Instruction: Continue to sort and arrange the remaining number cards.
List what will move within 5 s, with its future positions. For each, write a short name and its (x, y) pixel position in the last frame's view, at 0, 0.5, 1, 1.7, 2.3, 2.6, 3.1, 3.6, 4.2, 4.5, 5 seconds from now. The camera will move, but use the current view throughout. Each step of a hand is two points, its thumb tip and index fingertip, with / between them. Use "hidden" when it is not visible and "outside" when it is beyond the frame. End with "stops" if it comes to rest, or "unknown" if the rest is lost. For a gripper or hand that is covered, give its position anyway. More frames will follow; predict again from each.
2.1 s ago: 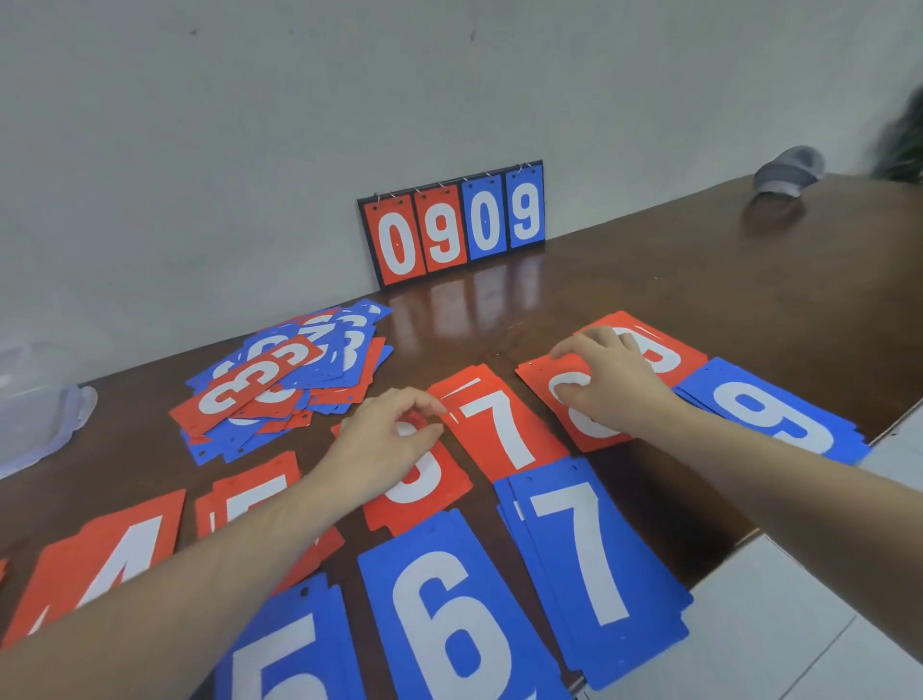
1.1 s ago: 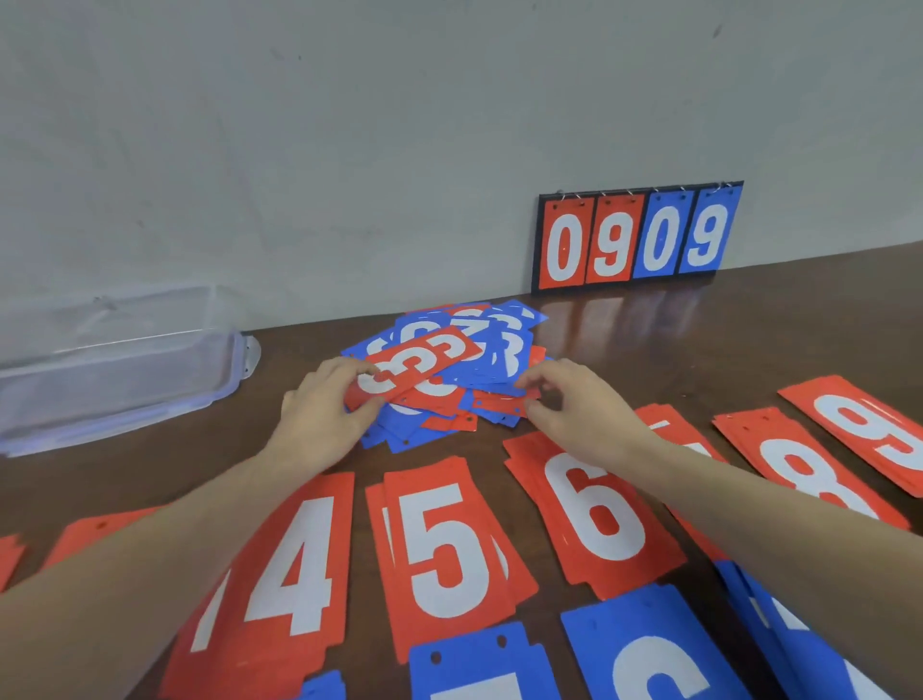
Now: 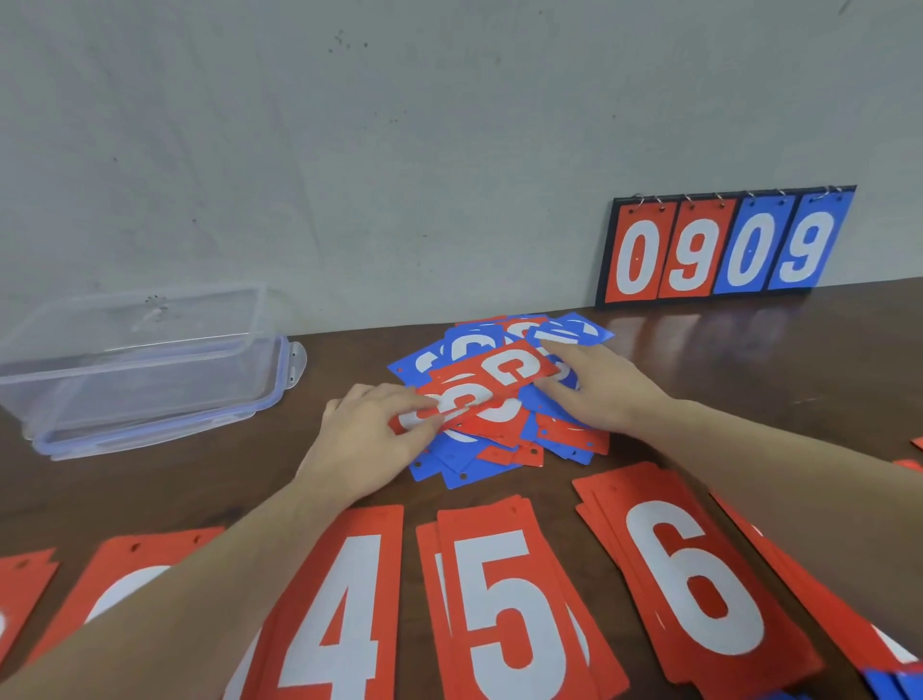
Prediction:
red number 3 card: (444, 403) (449, 396) (425, 382) (368, 535) (201, 604) (290, 566) (138, 620) (133, 613) (126, 604) stops
blue number 2 card: (555, 382) (563, 383) (642, 369) (606, 491) (453, 522) (476, 507) (342, 554) outside outside stops
left hand: (436, 412)/(438, 398) (414, 404)/(418, 393) (405, 399)/(410, 380) (332, 505)/(280, 392) (151, 576)/(133, 492) (235, 539)/(237, 457) (92, 594)/(99, 491) outside outside outside (242, 536)/(263, 508)
right hand: (537, 376)/(542, 337) (556, 391)/(561, 352) (644, 401)/(645, 339) (657, 517)/(635, 502) (511, 462)/(499, 482) (534, 460)/(520, 458) (396, 489)/(391, 450) (143, 574)/(129, 563) outside outside (429, 486)/(422, 465)

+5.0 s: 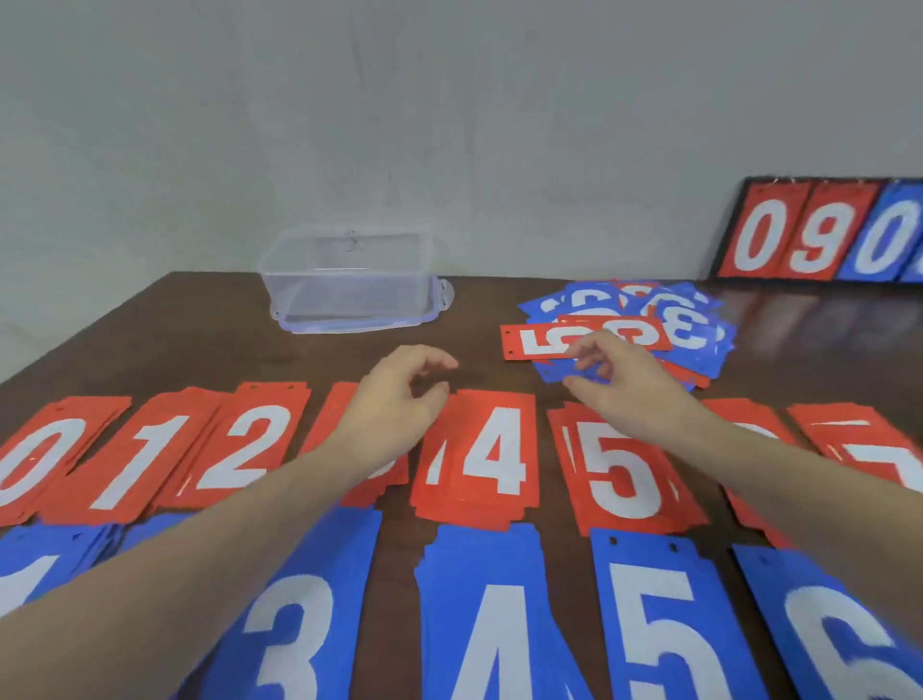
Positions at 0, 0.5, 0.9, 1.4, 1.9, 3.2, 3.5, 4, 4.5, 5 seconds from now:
red number 5 card: (549, 341) (562, 341) (555, 347) (551, 344) (564, 331) (420, 372) (384, 405) (563, 431) (613, 462) (621, 465)
blue number 3 card: (687, 328) (687, 328) (688, 328) (688, 331) (733, 310) (587, 372) (552, 388) (717, 401) (767, 428) (574, 470)
left hand: (442, 383)/(459, 365) (550, 347)/(534, 324) (547, 345)/(528, 315) (542, 354)/(538, 305) (549, 343)/(531, 278) (383, 341)/(398, 336) (351, 365)/(360, 344) (535, 387)/(529, 359) (590, 423)/(594, 380) (453, 427)/(467, 410)
right hand: (566, 378)/(566, 358) (694, 355)/(684, 338) (668, 347)/(683, 313) (672, 353)/(680, 310) (723, 324)/(740, 286) (633, 345)/(636, 357) (595, 340)/(581, 350) (734, 359)/(728, 348) (783, 380)/(783, 368) (591, 425)/(579, 390)

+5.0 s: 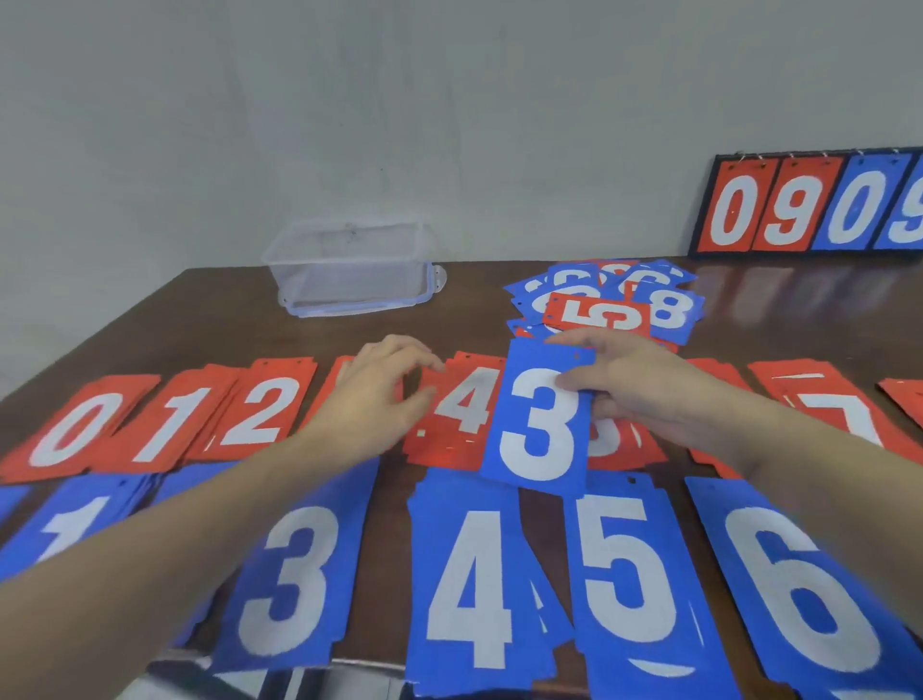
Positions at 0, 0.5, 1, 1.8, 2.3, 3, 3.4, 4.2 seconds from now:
blue number 3 card: (539, 419) (341, 535) stops
red number 5 card: (597, 315) (597, 315) (597, 315) (597, 315) (579, 325) (571, 325) (577, 304) (506, 303)
blue number 8 card: (668, 309) (668, 309) (668, 309) (668, 309) (663, 308) (680, 299) (693, 285) (647, 293)
left hand: (434, 386)/(447, 372) (239, 437)/(251, 419) (335, 395)/(348, 381) (541, 320)/(553, 293) (561, 319)/(542, 332) (566, 329)/(546, 308) (562, 313)/(555, 280) (480, 304)/(469, 266)
right hand: (552, 378)/(543, 349) (340, 464)/(343, 446) (405, 411)/(406, 406) (667, 317)/(658, 311) (660, 333)/(662, 293) (676, 318)/(679, 288) (685, 310)/(695, 273) (685, 313)/(677, 309)

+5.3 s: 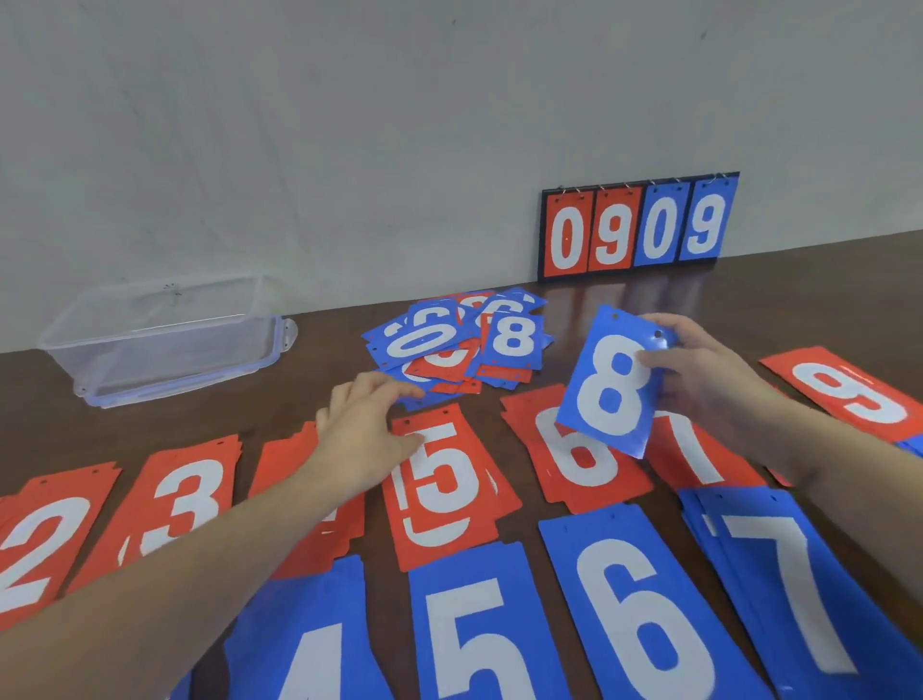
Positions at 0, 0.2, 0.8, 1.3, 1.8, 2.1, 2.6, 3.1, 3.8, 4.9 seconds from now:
blue number 8 card: (616, 381) (673, 389) outside outside outside stops
blue number 0 card: (418, 341) (418, 341) (418, 341) (418, 341) (418, 341) (418, 341) (418, 341) (423, 341) (420, 326) (628, 363)
blue number 8 card: (512, 338) (512, 338) (512, 338) (512, 338) (512, 338) (512, 338) (512, 338) (512, 341) (527, 326) (868, 395)
left hand: (423, 435)/(422, 391) (456, 418)/(464, 385) (693, 442)/(712, 429) (807, 450)/(808, 436) (717, 404)/(718, 395) (568, 380)/(558, 375) (397, 367)/(394, 346) (409, 357)/(380, 341) (392, 346)/(387, 326) (573, 337)/(576, 308)
right hand: (636, 356)/(629, 329) (676, 378)/(669, 345) outside/(909, 431) (917, 517)/(884, 495) (831, 474)/(809, 444) (681, 424)/(662, 413) (536, 367)/(526, 350) (508, 359)/(526, 318) (522, 344)/(526, 307) (920, 399)/outside

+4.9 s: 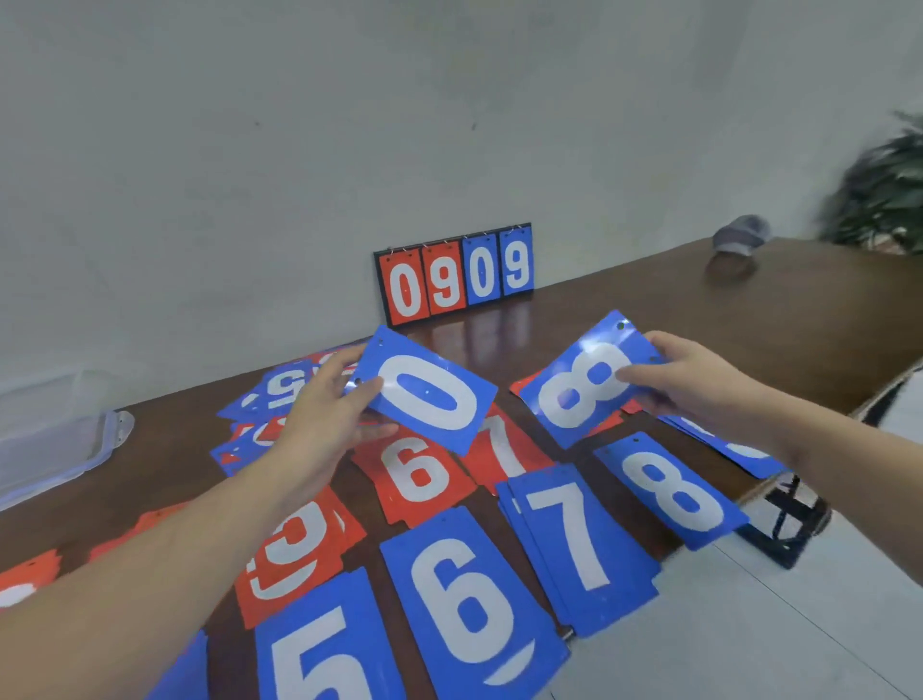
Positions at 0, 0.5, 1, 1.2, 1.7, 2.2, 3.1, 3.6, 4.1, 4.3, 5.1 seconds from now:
blue number 0 card: (424, 390) (529, 419) (517, 435) (462, 444) (127, 551) outside hidden hidden hidden hidden hidden
blue number 8 card: (590, 380) (683, 484) (643, 469) stops
left hand: (381, 377)/(379, 352) (487, 389)/(491, 362) (479, 395)/(479, 378) (424, 403)/(420, 390) (84, 517)/(84, 509) outside unknown
right hand: (620, 375)/(633, 374) (659, 438)/(664, 428) (631, 426)/(629, 408) (562, 427)/(559, 409) (305, 469)/(298, 451) outside outside outside (285, 463)/(278, 461) (341, 429)/(332, 427) (353, 416)/(361, 385)

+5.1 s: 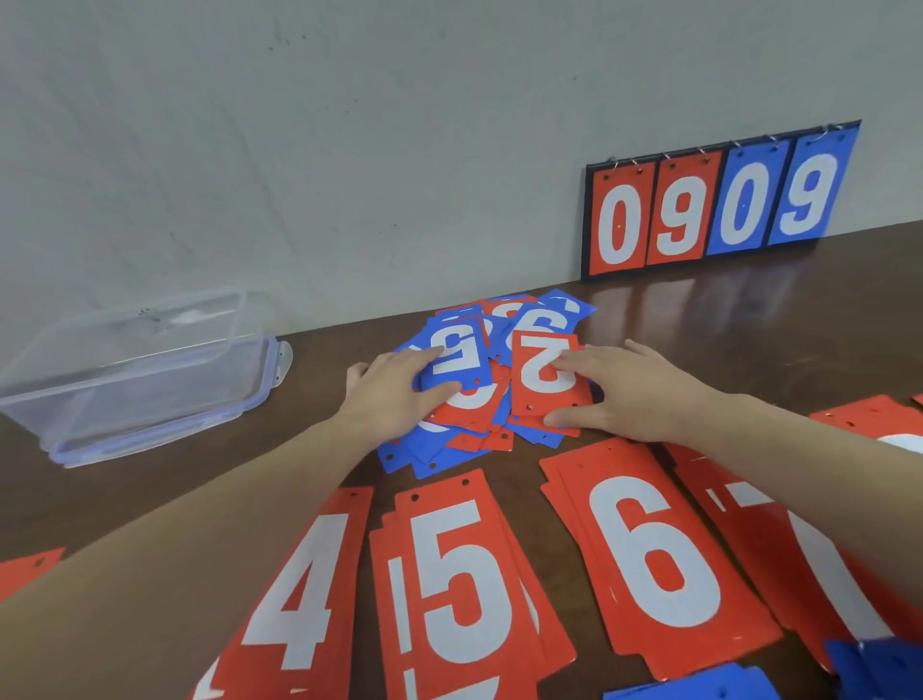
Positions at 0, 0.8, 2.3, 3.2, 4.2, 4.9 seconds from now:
blue number 5 card: (454, 351) (421, 372) outside outside stops
red number 2 card: (547, 369) (553, 376) (661, 632) (570, 625) outside outside
left hand: (453, 377)/(442, 343) (414, 428)/(414, 370) (264, 658)/(288, 587) outside/(372, 663) outside (32, 604)/(53, 580)
right hand: (545, 417)/(549, 362) (585, 437)/(554, 359) (702, 547)/(672, 513) (628, 534)/(607, 496) outside (219, 484)/(231, 425)

